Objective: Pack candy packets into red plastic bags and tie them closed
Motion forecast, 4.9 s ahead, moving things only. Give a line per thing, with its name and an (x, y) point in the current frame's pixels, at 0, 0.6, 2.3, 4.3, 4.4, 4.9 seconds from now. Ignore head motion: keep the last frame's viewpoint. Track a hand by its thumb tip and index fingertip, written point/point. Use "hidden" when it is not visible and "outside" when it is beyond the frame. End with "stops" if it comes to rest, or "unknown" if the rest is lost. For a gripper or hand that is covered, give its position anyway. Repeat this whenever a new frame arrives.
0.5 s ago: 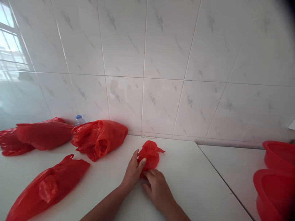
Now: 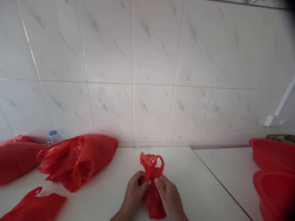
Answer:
red plastic bag: (153, 184) (155, 169) (140, 189) (156, 209) (163, 220) outside
left hand: (151, 180)/(149, 181) (143, 174)/(139, 177) (160, 199)/(160, 185) (133, 190)/(136, 187) (138, 202)/(144, 194) (121, 213)/(130, 189)
right hand: (157, 178)/(159, 189) (175, 168)/(176, 168) (159, 179)/(161, 183) (189, 217)/outside (192, 216)/outside outside/(174, 202)

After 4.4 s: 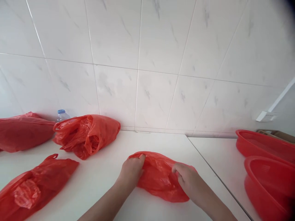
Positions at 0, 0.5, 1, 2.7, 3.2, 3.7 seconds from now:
red plastic bag: (159, 176) (155, 188) (163, 196) (161, 201) (161, 200) (168, 205)
handful of red candy packets: hidden outside outside hidden hidden (273, 189)
left hand: (139, 169)/(143, 164) (126, 171)/(133, 157) (152, 218)/(154, 194) (135, 190)/(137, 176) (136, 189)/(137, 174) (136, 195)/(146, 185)
right hand: (181, 178)/(176, 181) (172, 202)/(167, 171) (169, 206)/(167, 175) outside outside (260, 189)/(249, 179)

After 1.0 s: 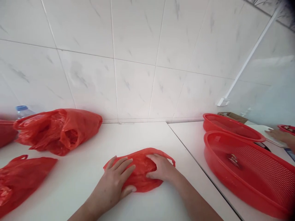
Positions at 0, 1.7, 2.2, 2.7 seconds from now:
handful of red candy packets: (233, 160) hidden hidden (213, 148)
left hand: (132, 187)/(135, 170) (118, 171)/(120, 161) (119, 170)/(120, 159) (119, 174)/(128, 165)
right hand: (147, 176)/(147, 155) (260, 128)/(246, 132) (271, 139)/(266, 151) (206, 150)/(200, 145)

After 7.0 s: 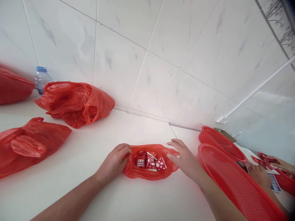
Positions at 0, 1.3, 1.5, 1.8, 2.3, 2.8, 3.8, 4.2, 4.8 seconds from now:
red plastic bag: (150, 163) (163, 155) (158, 161) (165, 154) (165, 155) (160, 155) (159, 153) (142, 154) (57, 162)
left hand: (125, 157)/(130, 157) (151, 122)/(151, 124) (156, 136)/(161, 136) (159, 146)/(167, 140) (156, 135)/(156, 142) (150, 138)/(154, 143) (153, 175)/(153, 155) unknown
right hand: (170, 154)/(168, 144) (172, 133)/(166, 120) (154, 144)/(150, 134) (167, 127)/(158, 137) (168, 134)/(157, 130) (163, 137)/(164, 137) (164, 134)/(160, 135) (161, 136)/(159, 137) (156, 138)/(154, 138)

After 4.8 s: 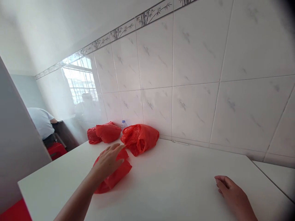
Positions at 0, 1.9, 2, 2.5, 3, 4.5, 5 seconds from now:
red bag stuffed with bags: (141, 139) (200, 154) (220, 152) (234, 152) (242, 158) (237, 160) (237, 160)
bunch of crumpled red bags: hidden (155, 136) (157, 141) (180, 158) (189, 148) (182, 146) (180, 149)
red plastic bag: hidden hidden hidden hidden hidden (206, 201) (208, 189)
left hand: (121, 159)/(127, 146) (148, 131)/(145, 133) (151, 138)/(147, 139) (173, 181)/(171, 153) (184, 163)/(184, 152) (181, 154)/(175, 143) (205, 196)/(207, 188)
right hand: (217, 180)/(216, 180) (214, 175)/(215, 173) (230, 174)/(235, 171) (250, 175)/(265, 169) (254, 185)/(283, 192) (229, 219)/(225, 212) (234, 213)/(231, 203)

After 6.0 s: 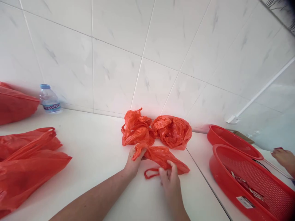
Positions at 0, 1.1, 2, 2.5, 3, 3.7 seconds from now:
red plastic bag: (160, 159) (162, 165) (176, 200) (180, 198) (173, 205) (182, 193)
left hand: (147, 147)/(148, 149) (136, 144)/(134, 134) unknown
right hand: (165, 168)/(168, 164) (186, 165)/(182, 167) (196, 182)/(195, 188) (223, 183)/(218, 178) (195, 210)/(182, 191) (189, 193)/(179, 180)

